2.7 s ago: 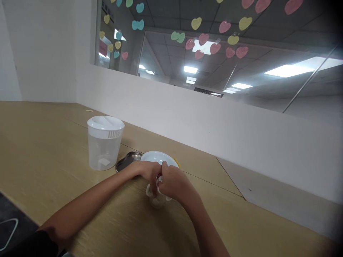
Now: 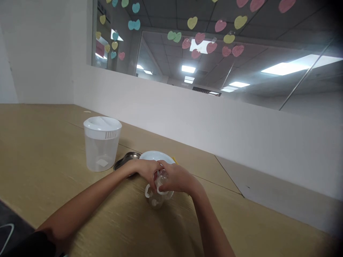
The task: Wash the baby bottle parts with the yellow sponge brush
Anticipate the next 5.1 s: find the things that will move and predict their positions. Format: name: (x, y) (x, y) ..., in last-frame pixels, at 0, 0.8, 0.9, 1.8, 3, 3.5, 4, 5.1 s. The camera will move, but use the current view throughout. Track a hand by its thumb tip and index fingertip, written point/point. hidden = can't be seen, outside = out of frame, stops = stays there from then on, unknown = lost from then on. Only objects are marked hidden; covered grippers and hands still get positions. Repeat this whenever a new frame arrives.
clear dome bottle cap: (163, 177) (164, 178) (164, 175) (179, 163) hidden hidden hidden (164, 166)
white bottle collar ring: (162, 186) (162, 186) (162, 186) (162, 186) (160, 185) (161, 186) (164, 181) (189, 152)
translucent silicone nipple: hidden hidden hidden (165, 179) hidden hidden (167, 175) (197, 150)
left hand: (153, 194)/(166, 177) (152, 195)/(158, 184) (152, 195)/(158, 183) (153, 195)/(158, 186) (152, 193)/(159, 184) (151, 192)/(154, 183) (151, 193)/(157, 184) unknown
right hand: (161, 191)/(157, 166) (160, 189)/(158, 167) (159, 187)/(159, 170) (172, 168)/(172, 160) (159, 184)/(156, 178) (157, 181)/(159, 178) (173, 175)/(165, 178) (203, 151)/(199, 149)

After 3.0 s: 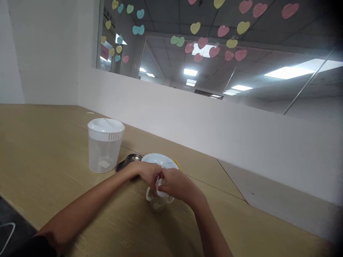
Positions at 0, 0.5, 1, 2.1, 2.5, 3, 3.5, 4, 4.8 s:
white bottle collar ring: (162, 188) (163, 190) (166, 184) (193, 156) (176, 160) (170, 160) (170, 157) (169, 159) (153, 162)
translucent silicone nipple: hidden hidden (169, 179) (201, 154) (182, 158) (175, 157) (176, 157) (176, 157) (168, 173)
right hand: (161, 188)/(158, 181) (160, 184)/(162, 182) (176, 178)/(168, 182) (207, 155)/(203, 153) (185, 156)/(182, 156) (179, 155)/(176, 155) (172, 159)/(173, 153) (177, 158)/(175, 157) (171, 176)/(170, 172)

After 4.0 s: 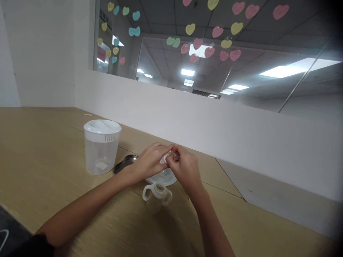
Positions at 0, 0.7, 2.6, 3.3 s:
white bottle collar ring: (165, 158) (150, 162) hidden (152, 168)
translucent silicone nipple: (171, 156) (166, 173) (163, 178) (163, 178)
left hand: (170, 161)/(179, 146) (150, 167)/(154, 160) (159, 173)/(160, 175) (160, 160)/(163, 162)
right hand: (173, 157)/(171, 157) (168, 176)/(168, 171) unknown

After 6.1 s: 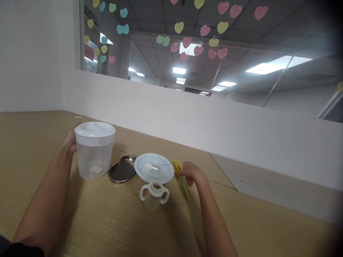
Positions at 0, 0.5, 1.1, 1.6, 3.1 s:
clear pitcher with white lid: (95, 150) (110, 151) (130, 152) (130, 150) (129, 167)
right hand: (180, 176)/(182, 177) (170, 167)/(171, 167) (161, 162)/(161, 157) (162, 164)/(160, 159) (165, 185)/(175, 189)

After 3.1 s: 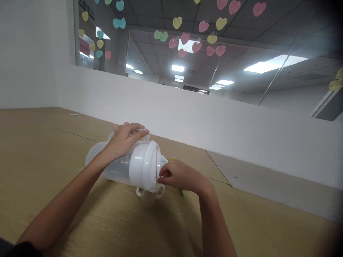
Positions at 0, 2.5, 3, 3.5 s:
clear pitcher with white lid: (124, 163) hidden hidden (90, 147)
right hand: (160, 180)/(170, 184) (153, 181)/(155, 179) (154, 181)/(159, 181) (172, 175)/(177, 175)

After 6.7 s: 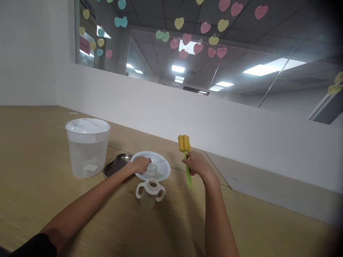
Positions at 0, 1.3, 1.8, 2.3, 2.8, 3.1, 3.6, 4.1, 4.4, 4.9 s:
translucent silicone nipple: hidden hidden hidden (150, 170) (153, 171) (153, 171) (156, 162) (155, 150) (155, 141) (158, 137)
yellow sponge brush with green handle: (186, 158) (186, 157) (185, 158) (186, 159) (185, 158) (185, 158) (185, 159) (167, 161) (174, 156) (167, 170)
left hand: (145, 166)/(150, 162) (154, 179)/(158, 174) (152, 178)/(153, 175) (151, 178)/(155, 174) (150, 179)/(153, 175) (153, 179)/(154, 176) (154, 167)/(154, 165) (156, 149)/(155, 149) (156, 143)/(156, 143) (157, 141)/(155, 139)
right hand: (184, 160)/(185, 162) (184, 160)/(185, 162) (182, 160)/(185, 163) (183, 160)/(185, 163) (183, 160)/(185, 163) (183, 161)/(185, 163) (182, 161)/(184, 163) (166, 164)/(168, 171) (174, 156)/(174, 161) (164, 169)/(169, 176)

